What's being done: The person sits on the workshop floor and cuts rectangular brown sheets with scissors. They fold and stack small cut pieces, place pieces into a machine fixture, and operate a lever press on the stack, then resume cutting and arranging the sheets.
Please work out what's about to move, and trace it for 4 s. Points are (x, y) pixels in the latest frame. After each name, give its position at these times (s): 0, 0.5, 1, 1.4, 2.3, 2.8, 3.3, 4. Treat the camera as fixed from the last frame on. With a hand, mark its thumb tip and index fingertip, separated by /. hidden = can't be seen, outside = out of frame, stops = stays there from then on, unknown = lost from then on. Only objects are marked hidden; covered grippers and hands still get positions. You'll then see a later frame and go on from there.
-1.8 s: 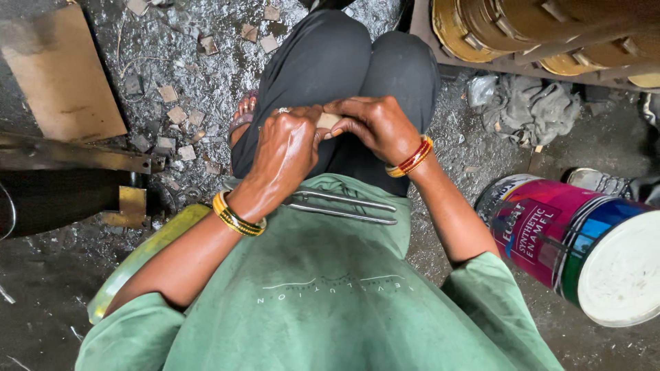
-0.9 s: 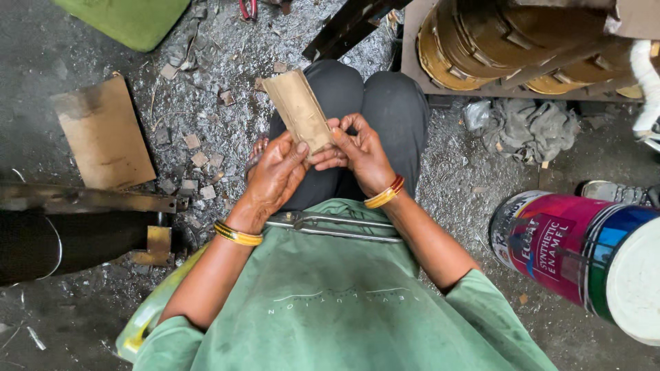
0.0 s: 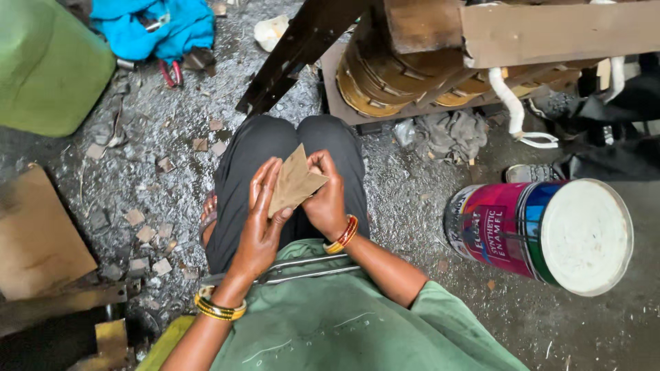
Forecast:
folded brown cardboard strips: (296, 182) (315, 161) (320, 161) (326, 160) (330, 201) (303, 191) (309, 176) (405, 56)
left hand: (289, 202)/(275, 161) (304, 177)/(303, 150) (311, 189)/(317, 157) (309, 202)/(320, 155) (330, 211)/(332, 188) (299, 186)/(301, 180) (307, 167)/(306, 163) unknown
right hand: (290, 185)/(303, 166) (314, 170)/(320, 154) (342, 182)/(323, 175) (330, 181)/(331, 181) (329, 198)/(327, 172) (321, 217)/(313, 180) (313, 197)/(310, 164) (427, 47)/(441, 27)

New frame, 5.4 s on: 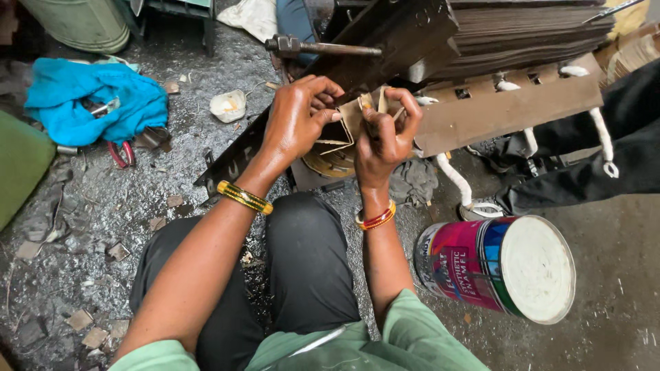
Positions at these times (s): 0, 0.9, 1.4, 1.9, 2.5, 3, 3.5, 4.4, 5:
folded brown cardboard strips: (354, 120) (354, 122) hidden hidden (350, 116) (361, 113) (362, 106) (362, 100) (363, 101)
left hand: (336, 115)/(336, 94) (327, 120)/(328, 103) (324, 128)/(321, 115) unknown
right hand: (366, 119)/(370, 115) (332, 152)/(363, 106) (314, 146)/(307, 126) (320, 128)/(318, 114) (331, 119)/(364, 108) (340, 121)/(357, 109) (359, 122)/(371, 99) (368, 114)/(375, 100) (368, 127)/(382, 110)

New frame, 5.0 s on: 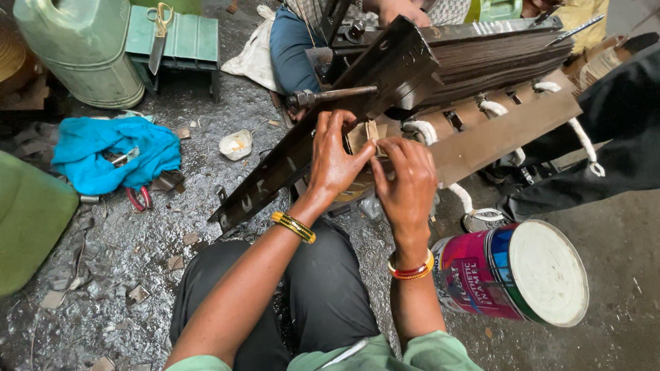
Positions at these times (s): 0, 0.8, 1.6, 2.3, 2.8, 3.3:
folded brown cardboard strips: (365, 138) (365, 135) (369, 138) (367, 136) (361, 146) (357, 150)
left hand: (371, 141)/(351, 120) (377, 137)/(356, 114) (372, 140)/(356, 123) (372, 140)/(354, 125) (344, 115)/(346, 105) (430, 68)/(413, 55)
right hand: (372, 161)/(383, 145) (377, 159)/(381, 136) (373, 175)/(382, 146) (354, 156)/(377, 138) (353, 166)/(373, 146) (349, 169)/(365, 150)

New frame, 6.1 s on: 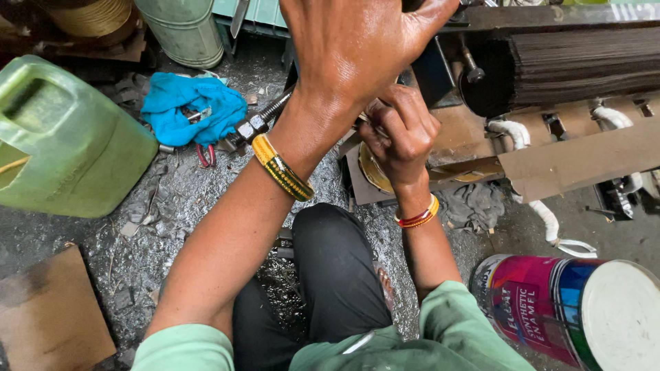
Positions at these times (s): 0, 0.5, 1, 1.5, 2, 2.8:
folded brown cardboard strips: (363, 124) (366, 126) (345, 106) (347, 101) (346, 95) (342, 90)
dark steel channel with bolt: (299, 82) (279, 86) (259, 89) (262, 87) (260, 87) (286, 118)
right hand: (354, 120)/(373, 110) (350, 115)/(366, 107) (327, 108)/(343, 102) (328, 111)/(343, 101) (325, 108)/(338, 96) (389, 100)/(399, 99)

